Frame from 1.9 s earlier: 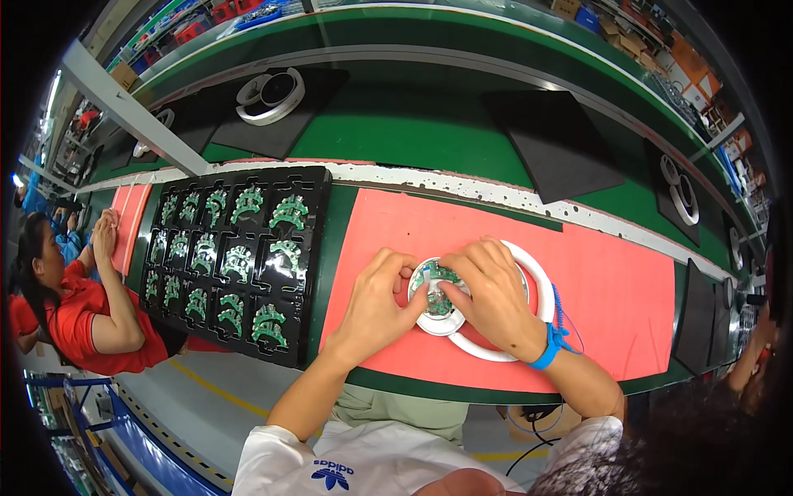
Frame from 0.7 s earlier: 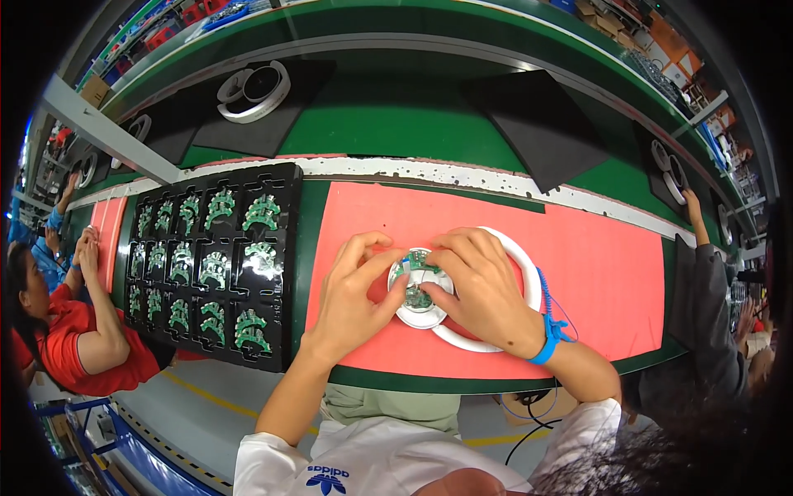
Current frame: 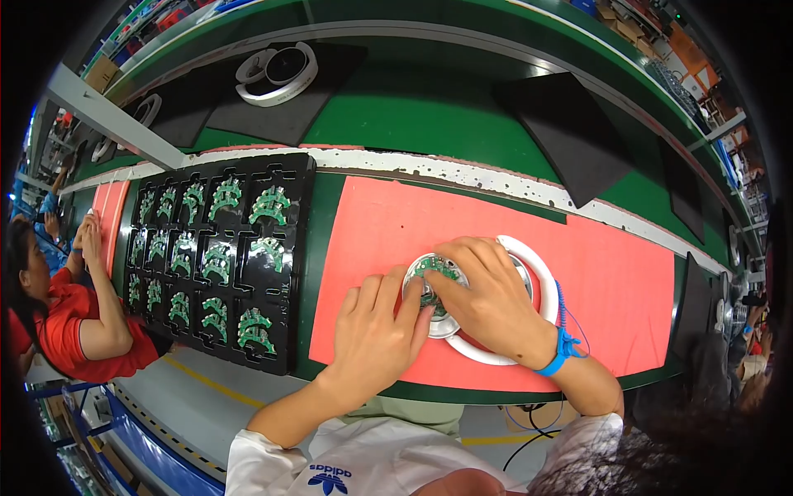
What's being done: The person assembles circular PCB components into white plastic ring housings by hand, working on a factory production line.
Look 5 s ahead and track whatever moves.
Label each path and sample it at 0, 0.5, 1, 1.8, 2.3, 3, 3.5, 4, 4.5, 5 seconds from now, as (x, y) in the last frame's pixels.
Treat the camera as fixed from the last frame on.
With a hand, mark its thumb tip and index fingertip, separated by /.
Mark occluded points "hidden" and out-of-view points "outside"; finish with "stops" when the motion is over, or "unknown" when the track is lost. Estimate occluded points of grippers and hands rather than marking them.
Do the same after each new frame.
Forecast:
white plastic ring housing: (481, 299) (477, 282) (483, 301) (468, 283) (482, 298) (488, 272) (492, 265) (494, 260) (481, 263) (465, 276)
left hand: (423, 313)/(414, 284) (407, 311)/(415, 287) (419, 320)/(414, 287) (412, 314)/(416, 292) (400, 307)/(409, 294) (417, 301)/(420, 283) (425, 288)/(429, 263) (424, 289)/(429, 263) (416, 314)/(420, 285) (420, 321)/(415, 296)
right hand: (448, 294)/(437, 277) (448, 296)/(434, 277) (449, 294)/(435, 276) (446, 305)/(429, 280) (460, 300)/(471, 260) (449, 304)/(443, 279) (450, 298)/(465, 279) (450, 301)/(465, 283) (456, 305)/(453, 285) (445, 300)/(439, 282)

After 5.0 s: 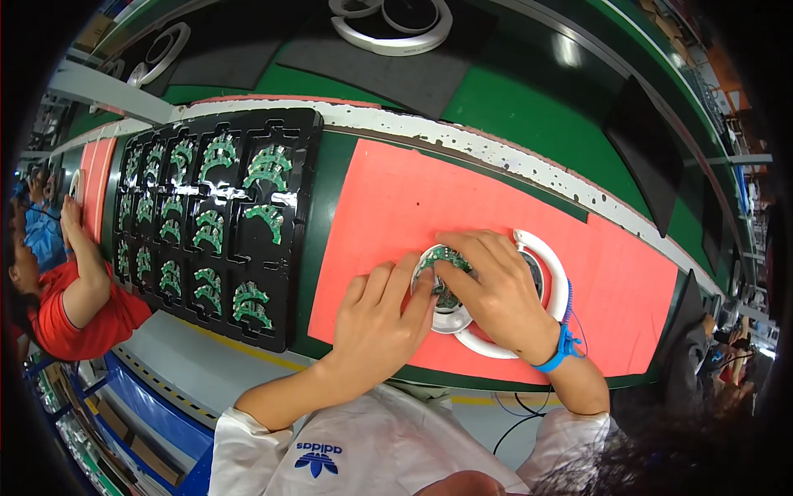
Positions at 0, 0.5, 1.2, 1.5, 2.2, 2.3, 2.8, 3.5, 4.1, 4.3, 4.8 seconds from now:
white plastic ring housing: (491, 293) (468, 288) (476, 293) (487, 310) (528, 438) (522, 446) (721, 250) (738, 257) stops
white plastic ring housing: (392, 19) (392, 19) (392, 19) (392, 19) (392, 19) (392, 19) (392, 19) (488, 27) (475, 263) (439, 302) (439, 313)
curved green circuit board: (444, 258) (448, 257) (445, 255) (445, 250) (446, 242) (447, 229) (634, 115) hidden hidden hidden hidden
black foam pad: (387, 52) (387, 52) (387, 52) (387, 52) (387, 52) (387, 52) (387, 52) (387, 52) (387, 52) (387, 52) (493, 58)
left hand: (425, 302)/(423, 276) (424, 304)/(428, 276) (427, 306)/(429, 274) (424, 297)/(428, 269) (417, 282)/(421, 254) (410, 277)/(417, 247) (405, 278)/(409, 261) (410, 286)/(413, 270) (369, 302)/(364, 277) (246, 284)/(247, 274) (394, 319)/(396, 294)
right hand: (453, 284)/(450, 267) (456, 287)/(448, 264) (455, 284)/(449, 263) (452, 278)/(445, 261) (496, 344)/(495, 329) (496, 338)/(493, 324) (630, 200)/(632, 191) (473, 88)/(476, 70) (518, 283)/(514, 275) (478, 322)/(474, 311) (533, 97)/(567, 88)

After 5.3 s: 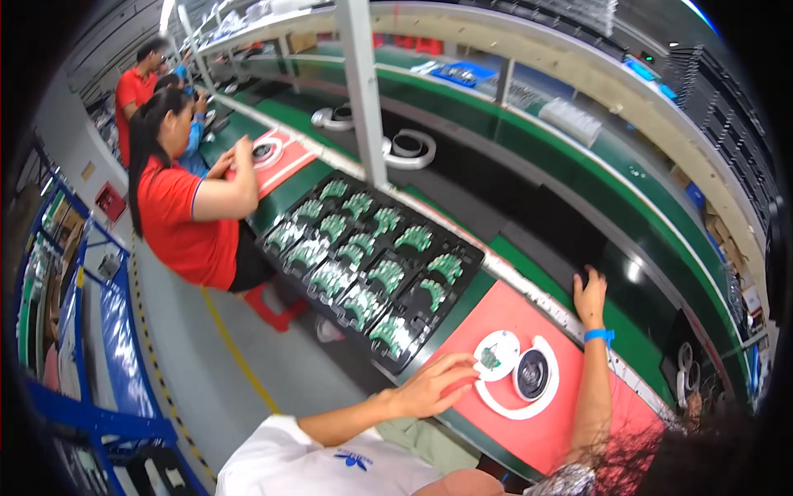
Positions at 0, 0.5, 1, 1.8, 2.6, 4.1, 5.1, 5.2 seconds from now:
curved green circuit board: hidden (360, 249) (439, 316) (601, 388) (494, 361) stops
black foam pad: (551, 242) (565, 252) stops
left hand: (464, 390)/(477, 373) (382, 274)/(382, 259) (434, 330)/(433, 318) (476, 361)/(479, 354) (468, 383)/(474, 378) (466, 365)/(476, 342) (474, 364)/(487, 348) (474, 366)/(487, 348)
right hand: (576, 278)/(587, 265) (565, 291)/(583, 270) (522, 391)/(529, 379) (605, 413)/(615, 403) (499, 390)/(501, 373) (496, 382)/(498, 363) stops

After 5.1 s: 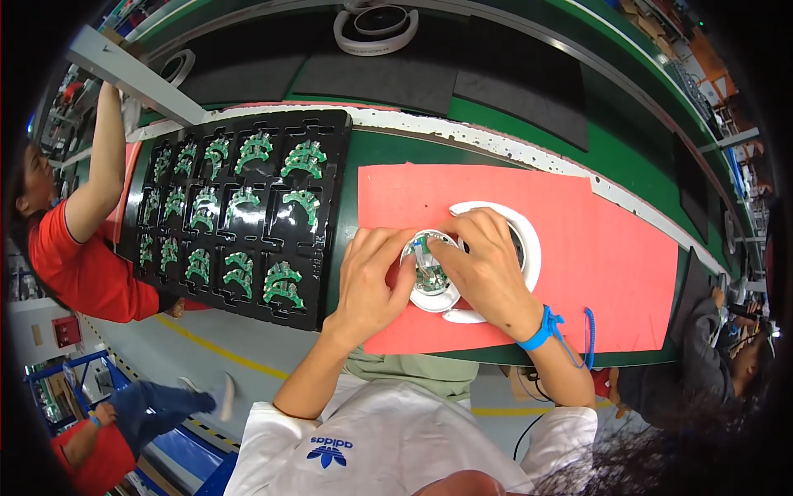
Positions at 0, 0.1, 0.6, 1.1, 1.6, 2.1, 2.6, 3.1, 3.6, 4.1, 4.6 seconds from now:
white plastic ring housing: (471, 262) (466, 261) (458, 251) (484, 295) (484, 271) (499, 288) (505, 289) (514, 295) (501, 276) (483, 276) (487, 314)
left hand: (406, 259)/(413, 232) (408, 262)/(413, 232) (411, 259)/(418, 231) (425, 247)/(426, 218) (427, 247)/(429, 226) (426, 247)/(428, 222) (424, 245)/(430, 223) (419, 280)/(414, 253) (418, 286)/(416, 264) (418, 279)/(417, 264) (422, 258)/(424, 234)
right hand: (447, 262)/(434, 242) (446, 262)/(434, 243) (444, 252)/(435, 238) (450, 255)/(456, 230) (450, 250)/(452, 231) (446, 252)/(454, 225) (452, 253)/(464, 236) (450, 257)/(464, 235) (449, 266)/(446, 255) (450, 266)/(449, 251) (455, 262)/(471, 243)

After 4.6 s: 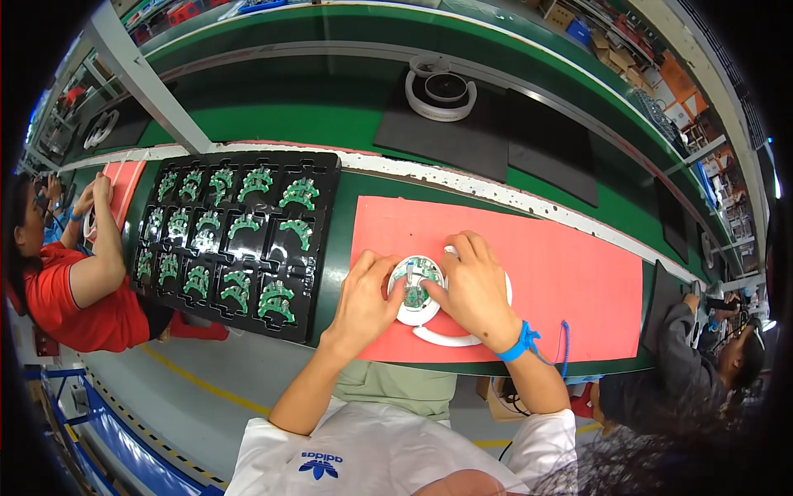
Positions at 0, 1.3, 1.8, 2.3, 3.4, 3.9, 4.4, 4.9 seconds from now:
white plastic ring housing: (451, 294) (576, 164) (605, 163) stops
white plastic ring housing: (441, 91) (441, 91) (441, 91) (470, 115) (438, 293) stops
curved green circuit board: (418, 267) (538, 125) hidden hidden hidden hidden hidden hidden
curved green circuit board: (296, 229) (296, 229) (296, 229) (296, 229) (296, 229) (294, 239) (437, 306) (437, 245)
left hand: (400, 282)/(402, 261) (397, 271)/(399, 259) (404, 279)/(404, 272) (413, 277)/(415, 264) (279, 234)/(270, 226) (278, 240)/(271, 231) (420, 320)/(421, 296) (389, 267)/(388, 259)
right hand: (429, 286)/(443, 268) (542, 194)/(545, 192) (502, 148)/(511, 133) (492, 148)/(491, 139) (492, 343)/(482, 324) (470, 344)/(464, 332) (453, 331)/(448, 314) (454, 271)/(456, 259)

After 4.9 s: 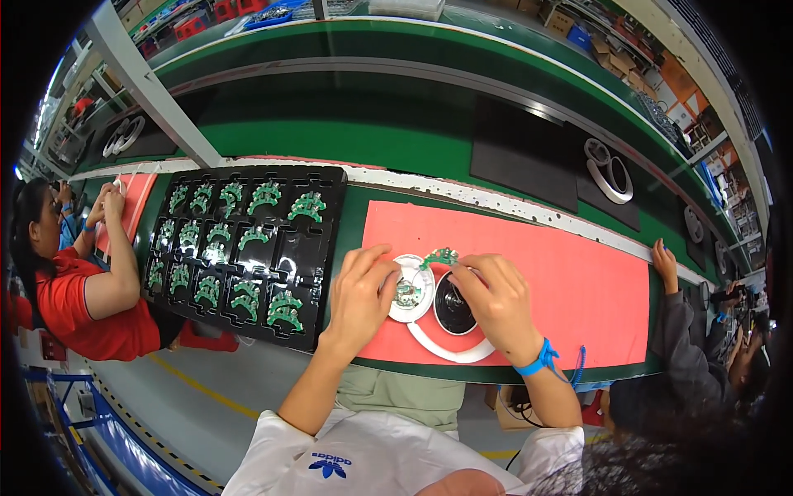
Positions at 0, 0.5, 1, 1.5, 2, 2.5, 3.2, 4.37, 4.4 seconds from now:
curved green circuit board: (440, 257) (407, 265) (405, 265) (406, 263) (405, 264) (411, 267) stops
left hand: (395, 280)/(394, 271) (397, 300)/(397, 293) (396, 301)/(397, 294) (399, 302)/(399, 292) (392, 302)/(404, 276) (388, 273)/(391, 256) (393, 277)/(393, 266) (408, 272)/(404, 257) (410, 270)/(406, 255)
right hand: (458, 282)/(459, 270) (432, 293)/(423, 278) (422, 287)/(419, 269) (424, 287)/(416, 271) (418, 282)/(413, 269) (416, 283)/(422, 259) (418, 290)/(415, 270) (421, 282)/(425, 247) (420, 282)/(425, 246)

